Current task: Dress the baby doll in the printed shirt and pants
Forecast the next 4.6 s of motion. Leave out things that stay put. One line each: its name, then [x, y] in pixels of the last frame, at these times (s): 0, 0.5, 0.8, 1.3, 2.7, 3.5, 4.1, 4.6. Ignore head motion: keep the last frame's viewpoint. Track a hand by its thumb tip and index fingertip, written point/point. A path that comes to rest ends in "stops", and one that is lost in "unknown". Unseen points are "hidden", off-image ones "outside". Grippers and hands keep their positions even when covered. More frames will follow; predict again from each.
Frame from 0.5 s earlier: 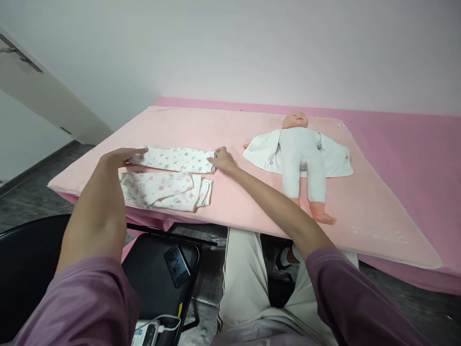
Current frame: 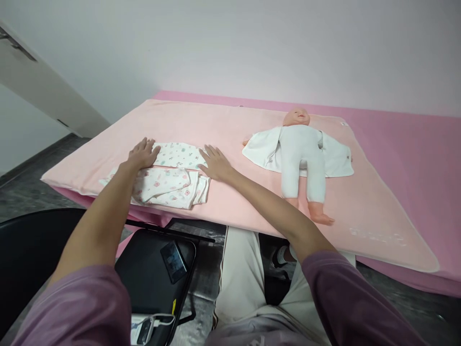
white baby shirt with green print: [268, 150] [268, 150] [270, 151] [264, 149] [278, 151] [329, 159] [320, 162] [318, 160]
left hand: [161, 145]/[152, 139] [203, 133]/[203, 123] [277, 140]/[273, 133] [270, 140]/[270, 132] [261, 128]/[259, 116] [319, 141]/[319, 136] [315, 142]/[315, 130] [316, 133]/[309, 122]
right hand: [198, 165]/[197, 151] [253, 147]/[255, 132] [282, 137]/[280, 132] [274, 141]/[274, 131] [293, 132]/[296, 120] [328, 143]/[319, 140] [333, 152]/[331, 142] [331, 150]/[335, 143]

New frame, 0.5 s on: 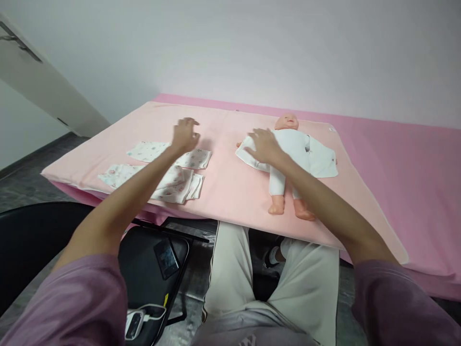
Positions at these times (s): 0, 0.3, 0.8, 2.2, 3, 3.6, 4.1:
baby doll with white cloth body: [292, 149] [285, 152] [283, 152] [292, 150] [285, 147] stops
white baby shirt with green print: [318, 157] [262, 153] [258, 151] [271, 152] [316, 161] [308, 164] [306, 162]
left hand: [198, 134]/[198, 125] [268, 142]/[264, 136] [262, 142]/[262, 135] [252, 131]/[251, 120] [306, 144]/[307, 140] [303, 145]/[303, 134] [303, 137]/[297, 127]
right hand: [244, 148]/[246, 135] [272, 140]/[271, 135] [266, 143]/[266, 134] [283, 135]/[285, 125] [314, 147]/[307, 143] [318, 154]/[317, 146] [317, 153]/[321, 147]

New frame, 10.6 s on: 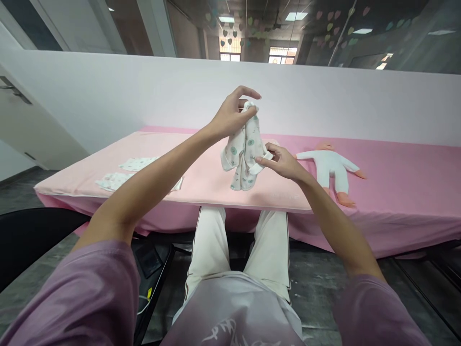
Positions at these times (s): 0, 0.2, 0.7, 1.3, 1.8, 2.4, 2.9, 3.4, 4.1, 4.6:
white baby shirt with green print: [245, 149] [250, 148] [242, 148] [253, 146] [252, 140] [245, 157] [243, 163] [251, 170] [245, 149] [199, 163]
left hand: [255, 109]/[257, 101] [250, 112]/[250, 105] [260, 111]/[261, 106] [278, 93]/[289, 83] [285, 65]/[295, 53] [258, 99]/[261, 92] [273, 96]/[283, 86] [271, 82]/[277, 76] [252, 86]/[270, 73] [180, 142]/[177, 138]
right hand: [257, 158]/[259, 157] [268, 145]/[266, 143] [254, 157]/[256, 154] [255, 159]/[246, 154] [247, 158]/[238, 149] [256, 160]/[252, 163] [247, 171]/[240, 167] unknown

